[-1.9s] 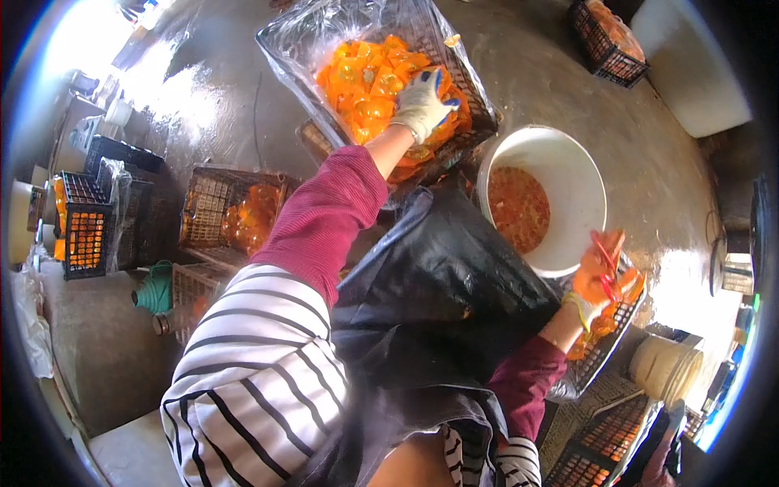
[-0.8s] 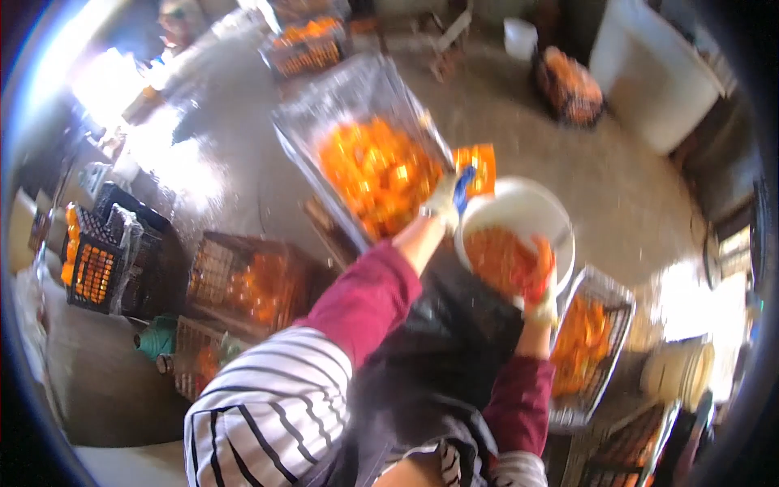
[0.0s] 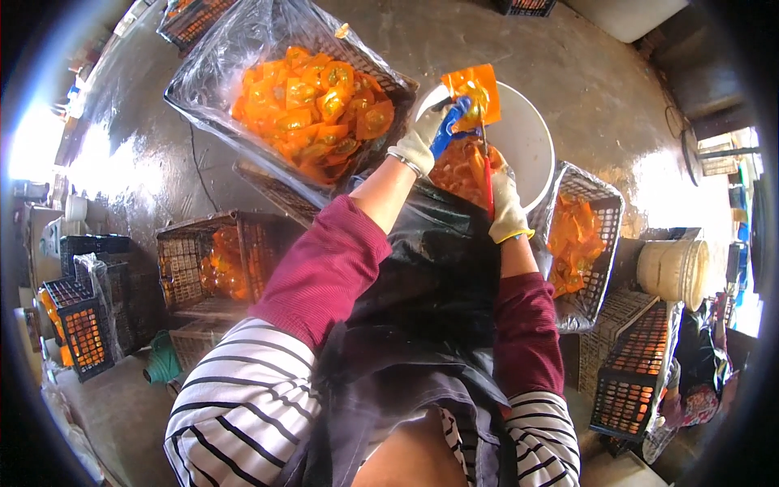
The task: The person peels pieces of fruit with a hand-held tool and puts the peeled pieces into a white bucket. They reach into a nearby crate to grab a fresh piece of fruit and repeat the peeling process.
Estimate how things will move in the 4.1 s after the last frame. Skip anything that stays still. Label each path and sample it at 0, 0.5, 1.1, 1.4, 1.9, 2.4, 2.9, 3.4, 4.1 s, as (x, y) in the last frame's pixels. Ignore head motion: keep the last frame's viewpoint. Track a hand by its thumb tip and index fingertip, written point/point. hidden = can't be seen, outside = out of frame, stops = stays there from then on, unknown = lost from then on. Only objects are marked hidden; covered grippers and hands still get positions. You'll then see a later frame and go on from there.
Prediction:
red-handled scissors: (487, 162) (481, 161) (491, 162) (491, 170) (563, 193) (520, 154) (479, 169) (488, 165) (487, 156)
orange plastic fruit pouch: (472, 94) (469, 109) (481, 103) (489, 111) hidden hidden hidden hidden hidden
orange plastic fruit pouch: (375, 119) (375, 119) (375, 119) (375, 119) (375, 119) (355, 113) (446, 99) (479, 102) (482, 110)
left hand: (467, 97)/(472, 94) (452, 117)/(449, 113) (475, 111)/(477, 113) (500, 124)/(483, 107) (350, 114)/(331, 96) (348, 95)/(359, 97) (443, 74)/(453, 73) (470, 105)/(469, 99) (469, 119)/(464, 118)
right hand: (471, 156)/(470, 151) (472, 156)/(472, 150) (481, 155)/(475, 148) (480, 155)/(472, 159) (591, 173)/(563, 156) (535, 135)/(511, 126) (468, 164)/(461, 159) (477, 155)/(473, 150) (479, 154)/(482, 149)

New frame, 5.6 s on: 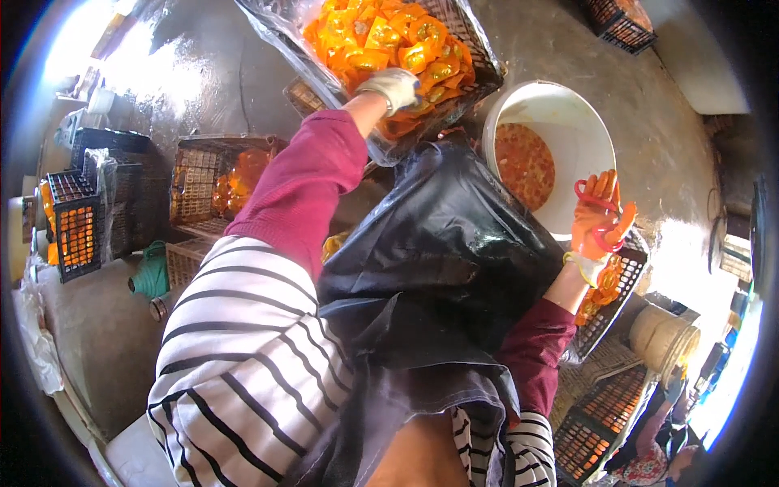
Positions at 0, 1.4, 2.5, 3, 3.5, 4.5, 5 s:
red-handled scissors: (609, 214) (601, 208) (559, 181) (570, 179) (568, 183) (584, 201) (621, 230)
orange plastic fruit pouch: hidden (511, 82) (565, 119) (578, 128) (579, 132) (624, 165) hidden
left hand: (418, 96)/(414, 87) (515, 85)/(504, 70) (570, 97)/(569, 101) (570, 132)/(566, 125) (575, 125)/(568, 125) (527, 83)/(512, 66) (421, 73)/(411, 78)
right hand: (640, 215)/(616, 176) (602, 197)/(592, 183) (552, 171)/(548, 165) (568, 173)/(565, 168) (561, 174)/(556, 169) (608, 182)/(586, 168) (645, 237)/(634, 197)

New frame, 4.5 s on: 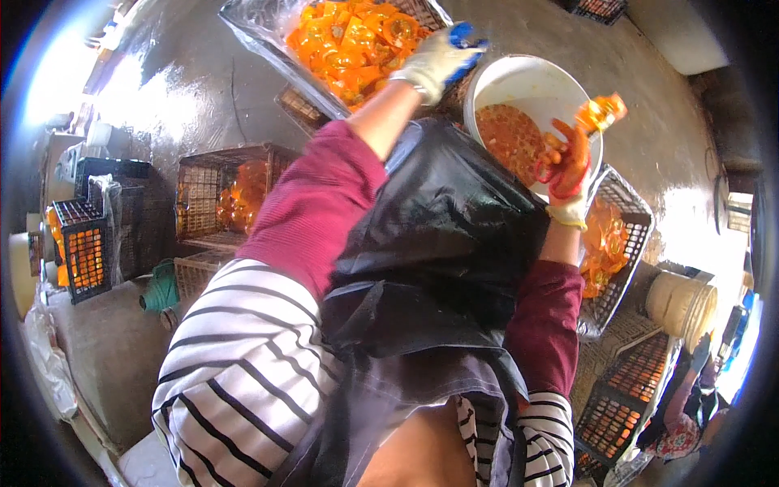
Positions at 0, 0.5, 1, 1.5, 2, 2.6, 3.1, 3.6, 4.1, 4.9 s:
red-handled scissors: (567, 158) (611, 181) (559, 149) (550, 155) (555, 153) (547, 144) (539, 146) (532, 142) (521, 140) (529, 147)
orange plastic fruit pouch: hidden (398, 74) (439, 31) (493, 49) hidden hidden hidden hidden hidden hidden
orange plastic fruit pouch: hidden hidden hidden hidden hidden hidden (377, 58) (448, 50) (503, 53) hidden
left hand: (488, 57)/(472, 45) (391, 70)/(384, 77) (438, 29)/(442, 32) (473, 37)/(487, 43) (223, 164)/(232, 153) (409, 99)/(403, 93) (374, 38)/(388, 36) (443, 31)/(451, 37) (493, 29)/(517, 41) (361, 71)/(347, 61)
right hand: (586, 134)/(563, 126) (637, 183)/(617, 146) (577, 133)/(558, 122) (542, 139)/(535, 130) (566, 139)/(546, 125) (550, 137)/(540, 130) (551, 145)/(540, 132) (531, 138)/(524, 131) (519, 139)/(520, 139) (541, 138)/(533, 129)

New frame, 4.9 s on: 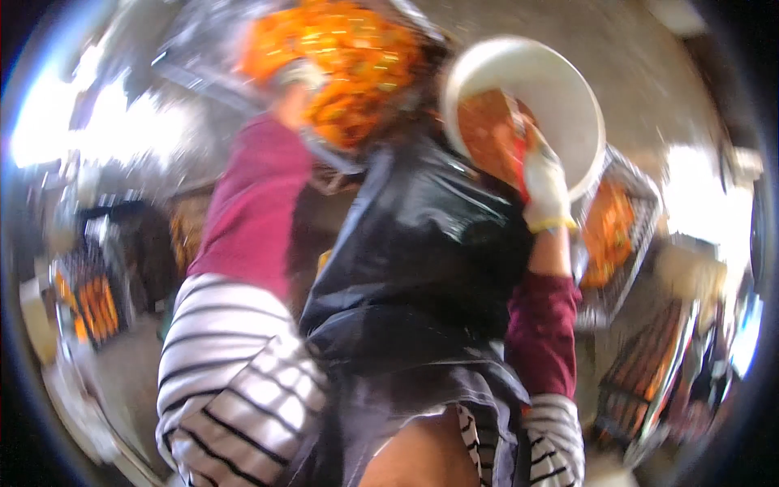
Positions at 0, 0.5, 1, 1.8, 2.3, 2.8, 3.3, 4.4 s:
red-handled scissors: (519, 144) (499, 130) (532, 138) (519, 142) (525, 132) (525, 133) (525, 131) (592, 166)
orange plastic fruit pouch: hidden hidden (466, 37) (504, 65) (523, 72) (515, 71) (516, 74) hidden
left hand: (328, 78)/(312, 68) (323, 71)/(317, 65) (448, 20)/(457, 19) (492, 40)/(499, 44) (508, 75)/(511, 52) (508, 78)/(503, 62) (502, 73)/(502, 70) (347, 91)/(333, 77)
right hand: (531, 133)/(522, 121) (499, 137)/(507, 132) (512, 128)/(506, 119) (503, 135)/(501, 128) (518, 125)/(514, 122) (520, 131)/(519, 126) (517, 130)/(513, 122) (630, 155)/(600, 125)

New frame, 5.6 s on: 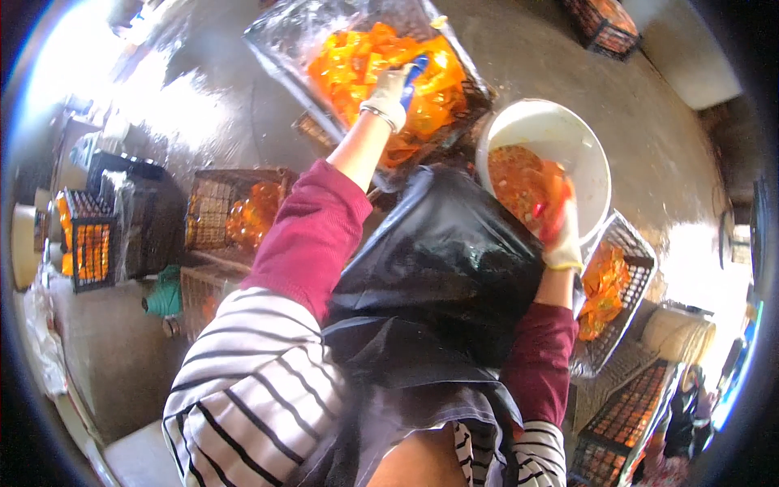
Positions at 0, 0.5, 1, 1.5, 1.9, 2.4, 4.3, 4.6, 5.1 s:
red-handled scissors: (554, 213) (547, 190) (543, 183) (543, 182) (551, 194) (606, 220) (536, 187) (539, 184) (545, 188)
orange plastic fruit pouch: (426, 80) (532, 140) (536, 134) (537, 129) (553, 142) (653, 222) hidden hidden hidden
orange plastic fruit pouch: hidden hidden hidden hidden hidden hidden (541, 128) (543, 130) (550, 147)
left hand: (426, 76)/(417, 65) (534, 129)/(527, 124) (525, 132)/(526, 121) (539, 124)/(538, 119) (545, 137)/(542, 131) (444, 76)/(437, 77) (532, 114)/(532, 115) (541, 126)/(541, 122) (541, 152)/(538, 139)
right hand: (564, 177)/(553, 166) (543, 186)/(540, 174) (537, 182)/(541, 176) (538, 182)/(536, 176) (538, 184)/(537, 182) (628, 212)/(609, 189) (525, 179)/(520, 178) (527, 182)/(525, 179) (546, 187)/(545, 184)

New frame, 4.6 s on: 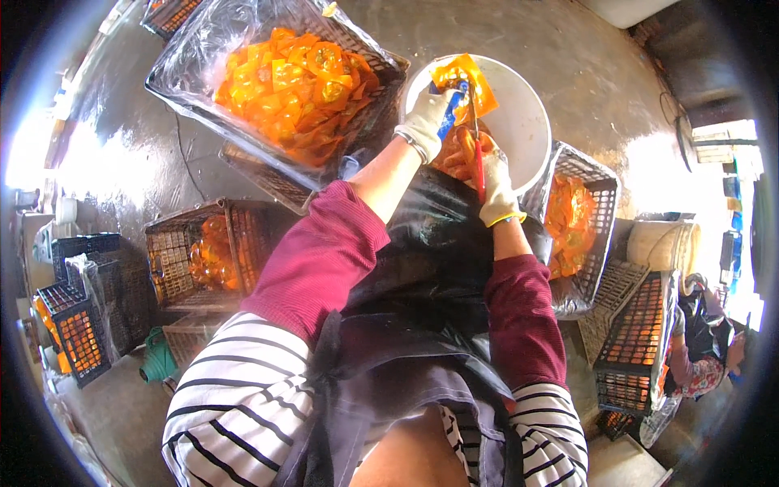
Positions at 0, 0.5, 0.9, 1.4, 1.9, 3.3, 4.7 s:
red-handled scissors: (477, 141) (484, 143) (488, 148) (500, 153) (588, 167) (468, 132) (483, 141)
orange plastic fruit pouch: (466, 86) (479, 101) (473, 95) (490, 97) hidden hidden hidden
orange plastic fruit pouch: hidden hidden hidden hidden (357, 94) (450, 78) (478, 93)
left hand: (462, 83)/(463, 79) (470, 109)/(465, 96) (463, 86)/(466, 83) (467, 84)/(453, 69) (353, 94)/(339, 86) (447, 86)/(455, 89) (458, 83)/(459, 78)
right hand: (464, 142)/(461, 140) (484, 142)/(483, 140) (474, 135)/(468, 140) (489, 131)/(468, 129) (612, 158)/(586, 126) (462, 132)/(464, 125) (477, 134)/(479, 129)

